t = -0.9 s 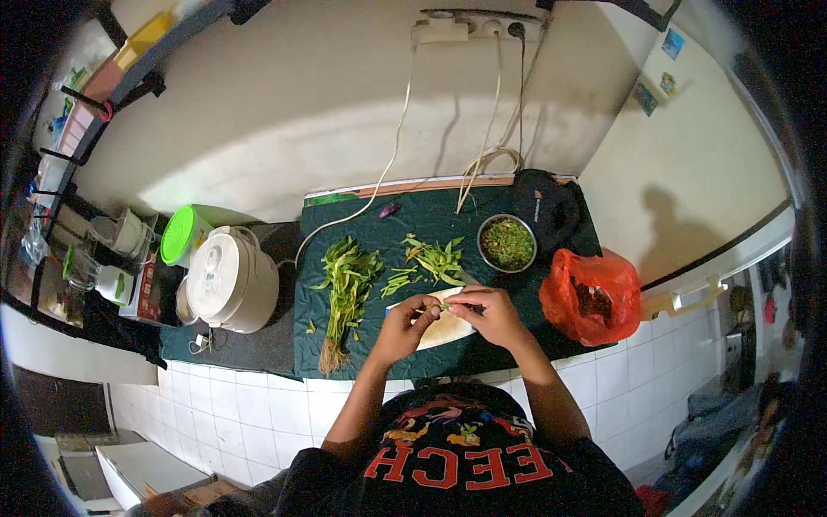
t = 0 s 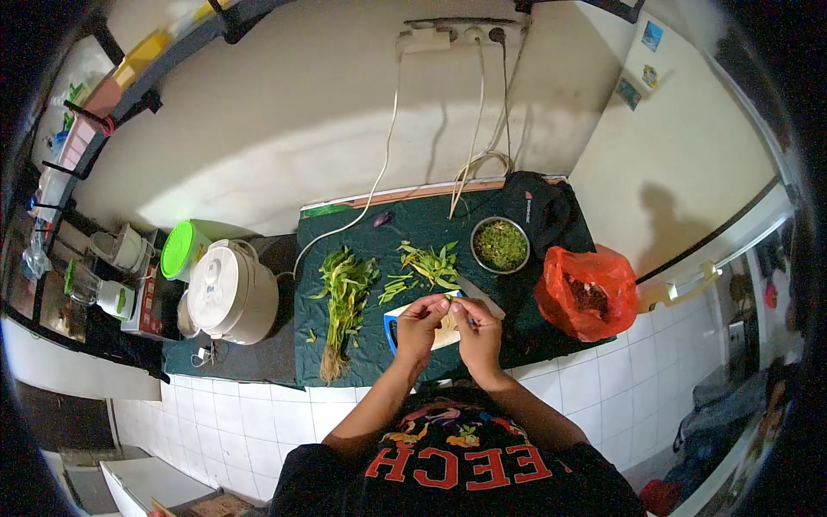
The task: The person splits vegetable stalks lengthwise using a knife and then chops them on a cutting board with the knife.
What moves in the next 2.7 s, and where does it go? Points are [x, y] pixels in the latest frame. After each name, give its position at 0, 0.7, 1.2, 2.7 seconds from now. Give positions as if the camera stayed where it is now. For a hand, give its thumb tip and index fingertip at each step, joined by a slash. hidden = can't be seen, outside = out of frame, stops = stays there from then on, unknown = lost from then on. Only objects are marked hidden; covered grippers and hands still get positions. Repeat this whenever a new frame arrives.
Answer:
kitchen knife: [485, 299] [485, 299] [485, 299] [483, 328]
short green vegetable stalk piece: [450, 299] [434, 306] [432, 323] [442, 316]
left hand: [445, 303]/[446, 298] [429, 309]/[423, 300] [431, 327]/[433, 317] [443, 325]/[443, 316]
right hand: [456, 307]/[453, 302] [442, 313]/[428, 286] [443, 327]/[444, 320] [491, 355]/[503, 346]

